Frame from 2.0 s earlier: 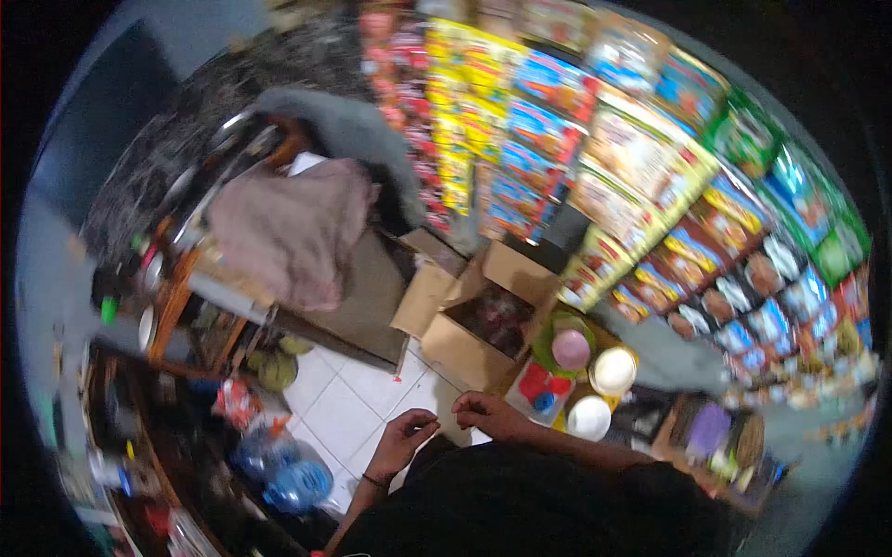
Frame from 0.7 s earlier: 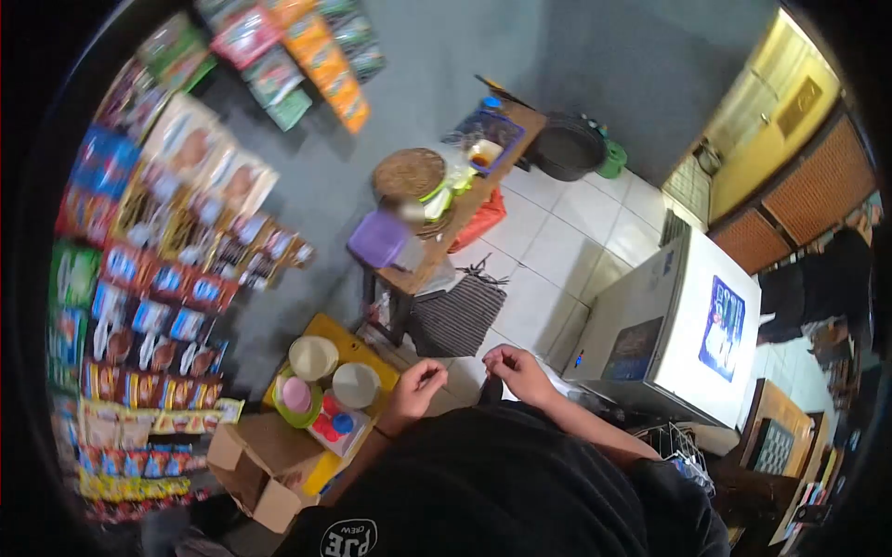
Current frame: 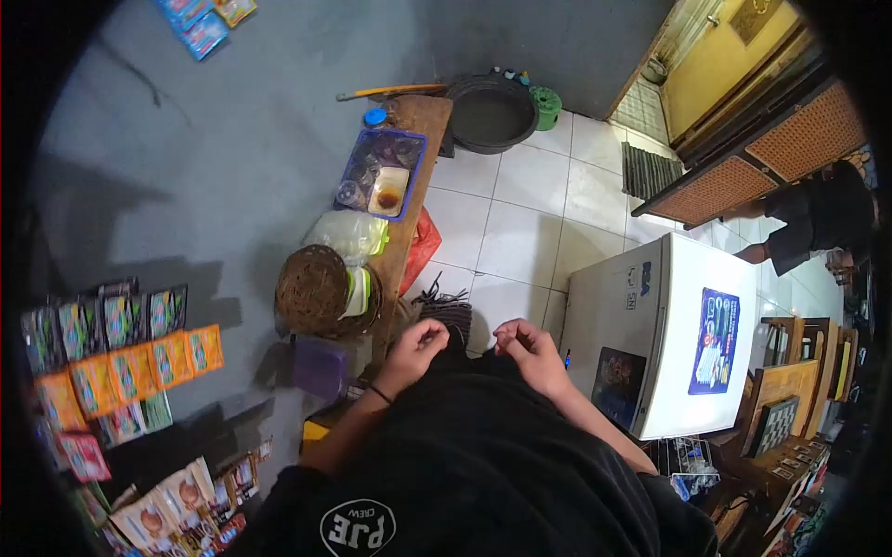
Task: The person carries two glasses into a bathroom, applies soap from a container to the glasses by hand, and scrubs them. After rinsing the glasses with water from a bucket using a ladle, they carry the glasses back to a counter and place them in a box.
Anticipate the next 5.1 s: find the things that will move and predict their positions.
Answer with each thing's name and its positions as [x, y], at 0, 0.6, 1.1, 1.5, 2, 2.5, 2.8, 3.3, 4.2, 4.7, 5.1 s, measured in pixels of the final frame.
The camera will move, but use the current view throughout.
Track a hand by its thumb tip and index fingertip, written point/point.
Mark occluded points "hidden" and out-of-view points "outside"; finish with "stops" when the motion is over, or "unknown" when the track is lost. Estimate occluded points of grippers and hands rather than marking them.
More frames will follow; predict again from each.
clear glass mug with smooth upper wall: hidden [403, 127] [403, 127] [403, 127] [403, 127] [404, 126] [402, 122] [527, 89] [671, 74] [707, 64] [716, 55]
patterned glass mug: [406, 150] [406, 150] [406, 150] [406, 150] [399, 157] [390, 150] [383, 141] [471, 87] [643, 50] [687, 41] [702, 39]
left hand: [447, 337]/[446, 338] [469, 184]/[472, 191] [429, 144]/[436, 147] [419, 141]/[429, 144] [420, 151]/[422, 150] [408, 152]/[413, 153] [395, 149]/[400, 151] [462, 101]/[466, 111] [630, 51]/[627, 53] [676, 40]/[673, 42] [693, 39]/[692, 41]
right hand: [502, 336]/[497, 336] [514, 150]/[513, 157] [425, 122]/[428, 129] [400, 141]/[401, 143] [403, 153]/[409, 153] [401, 142]/[406, 145] [415, 119]/[419, 126] [537, 97]/[539, 107] [673, 77]/[669, 85] [709, 66]/[708, 73] [719, 58]/[718, 63]

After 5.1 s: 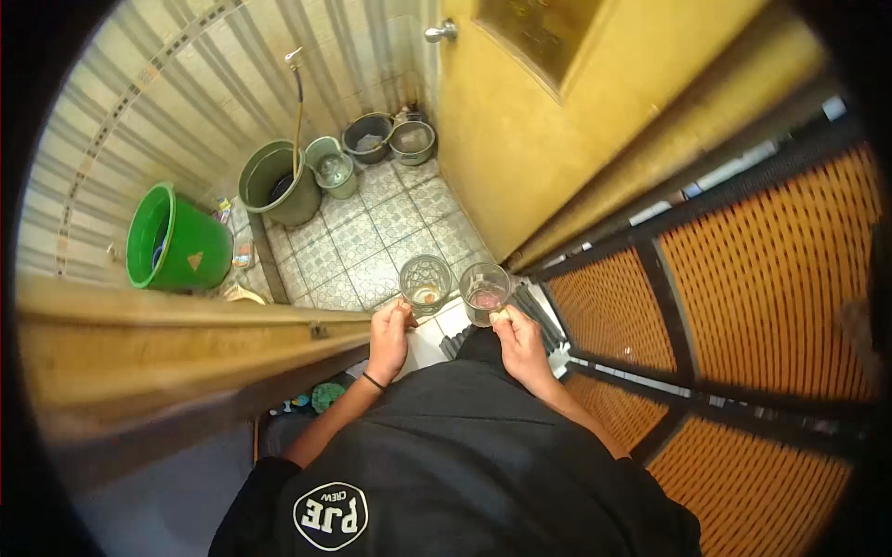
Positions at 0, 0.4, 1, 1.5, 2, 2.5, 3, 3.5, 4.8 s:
clear glass mug with smooth upper wall: [485, 292] [463, 160] [390, 120] [377, 110] [388, 103] [380, 107] [321, 164] [301, 235] [295, 246]
patterned glass mug: [425, 284] [407, 180] [327, 148] [336, 115] [323, 120] [305, 133] [283, 212] [308, 270] [295, 261]
left hand: [405, 305]/[408, 323] [391, 202]/[401, 213] [320, 168]/[330, 174] [328, 127]/[332, 132] [315, 128]/[317, 132] [299, 143]/[305, 146] [285, 218]/[295, 217] [311, 271]/[320, 270] [285, 270]/[297, 273]
right hand: [497, 313]/[500, 325] [480, 176]/[491, 187] [401, 121]/[403, 128] [384, 108]/[380, 116] [396, 93]/[405, 99] [390, 98]/[398, 99] [332, 164]/[336, 169] [310, 235]/[318, 235] [248, 250]/[243, 250]

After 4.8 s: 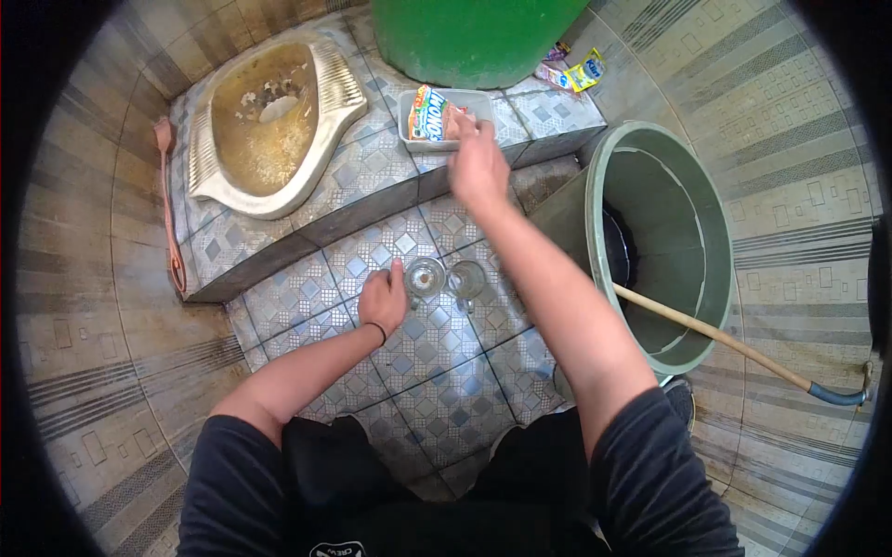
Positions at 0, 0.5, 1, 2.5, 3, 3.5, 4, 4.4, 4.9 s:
clear glass mug with smooth upper wall: [467, 280] [467, 280] [467, 280] [467, 280] [467, 280] [467, 280] [470, 278] [479, 320] [501, 328]
plastic tub with soap packet: [445, 120] [471, 186] [522, 339] [553, 371] stops
small orange sponge: [457, 123] [480, 205] [516, 350] [501, 346] [499, 348] [498, 351] [500, 350] [507, 344] [508, 347]
left hand: [397, 260]/[392, 282] [363, 237]/[367, 262] [367, 213]/[369, 236] [369, 234]/[356, 245] [384, 236]/[371, 242] [477, 319]/[452, 315] [471, 301]/[467, 313] [477, 300]/[464, 313] [503, 328]/[482, 328]
right hand: [466, 141]/[468, 122] [485, 253]/[483, 242] [511, 379]/[511, 378] [504, 351]/[501, 341] [497, 355]/[500, 348] [511, 360]/[508, 357] [504, 359]/[511, 359] [513, 349]/[510, 340] [514, 360]/[514, 343]

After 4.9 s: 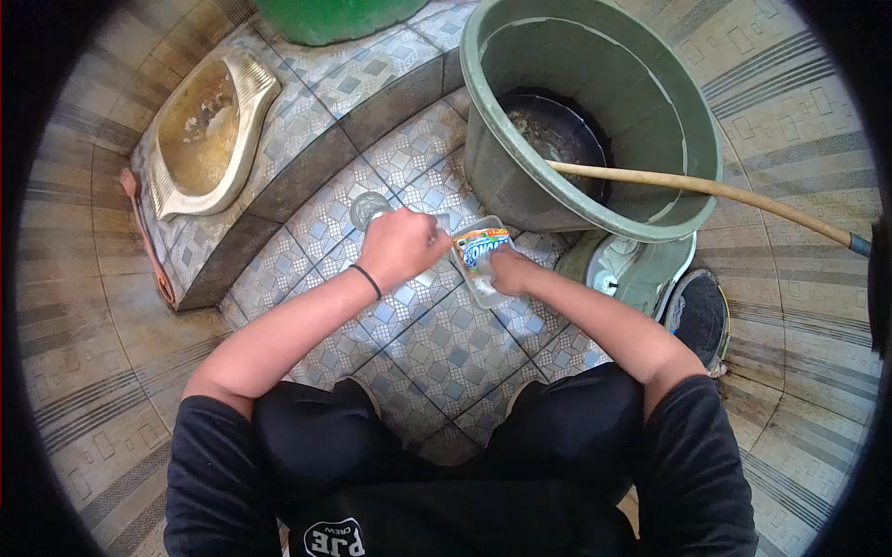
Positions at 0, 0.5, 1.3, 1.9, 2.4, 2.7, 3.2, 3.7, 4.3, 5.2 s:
clear glass mug with smooth upper wall: [438, 234] [422, 207] [439, 255] [435, 230] [416, 201] [407, 206] [419, 142] [395, 139] [383, 116] [409, 113]
small orange sponge: [486, 267] [444, 195] hidden hidden [417, 203] [450, 182] [395, 197] [393, 113] [384, 180] [392, 159]
left hand: [442, 235]/[423, 242] [388, 182]/[377, 201] [425, 234]/[405, 239] [410, 218]/[390, 217] [396, 165]/[385, 179] [417, 148]/[407, 177] [359, 111]/[352, 147] [357, 110]/[350, 143] [314, 89]/[308, 130] [343, 102]/[333, 145]
right hand: [496, 280]/[493, 262] [463, 214]/[458, 176] [414, 295]/[411, 271] [394, 261]/[377, 233] [395, 217]/[412, 211] [412, 185]/[437, 184] [395, 235]/[368, 216] [387, 169]/[389, 103] [400, 226]/[352, 205] [391, 200]/[364, 148]

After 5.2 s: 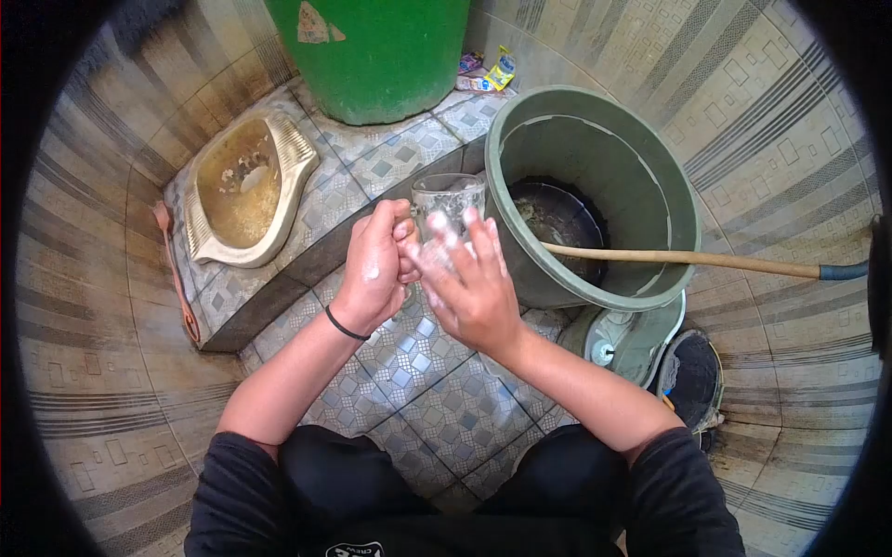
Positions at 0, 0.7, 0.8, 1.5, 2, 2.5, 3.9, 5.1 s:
clear glass mug with smooth upper wall: [449, 213] [455, 267] [454, 266] [433, 233] [431, 252] [431, 236] [449, 259] [441, 246]
small orange sponge: [438, 251] hidden hidden hidden hidden [461, 264] [493, 214] [509, 229]
left hand: [401, 201]/[393, 235] [409, 215]/[434, 202] [463, 231]/[457, 208] [422, 207]/[457, 208] [424, 213]/[460, 213] [400, 198]/[447, 198] [446, 229]/[470, 222] [477, 243]/[449, 211]
right hand: [434, 282]/[419, 241] [478, 213]/[460, 216] [487, 213]/[467, 212] [432, 275]/[437, 216] [455, 245]/[467, 182] [440, 273]/[462, 200] [483, 213]/[488, 176] [491, 222]/[498, 202]

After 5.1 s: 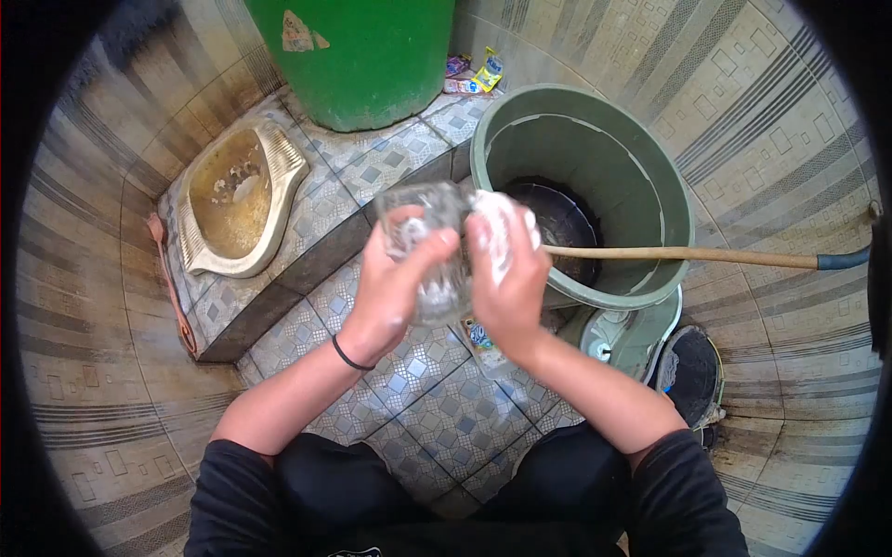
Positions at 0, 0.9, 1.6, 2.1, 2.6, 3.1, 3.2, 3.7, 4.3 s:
clear glass mug with smooth upper wall: [425, 251] [400, 224] [406, 236] [411, 227] [439, 297] [442, 304] [438, 304] [425, 254] [422, 250]
small orange sponge: [493, 231] [450, 281] [460, 287] [455, 322] [453, 298] [451, 278] [442, 277] [421, 268] [439, 258]
left hand: [461, 247]/[433, 215] [375, 200]/[433, 212] [454, 267]/[418, 191] [438, 264]/[408, 205] [450, 320]/[431, 288] [442, 285]/[456, 287] [429, 268]/[454, 275] [400, 236]/[439, 241] [415, 230]/[444, 230]
right hand: [474, 225]/[481, 204] [418, 298]/[390, 288] [470, 230]/[440, 236] [437, 284]/[441, 308] [474, 363]/[490, 357] [445, 295]/[450, 264] [436, 309]/[438, 273] [420, 305]/[410, 265] [431, 277]/[440, 226]

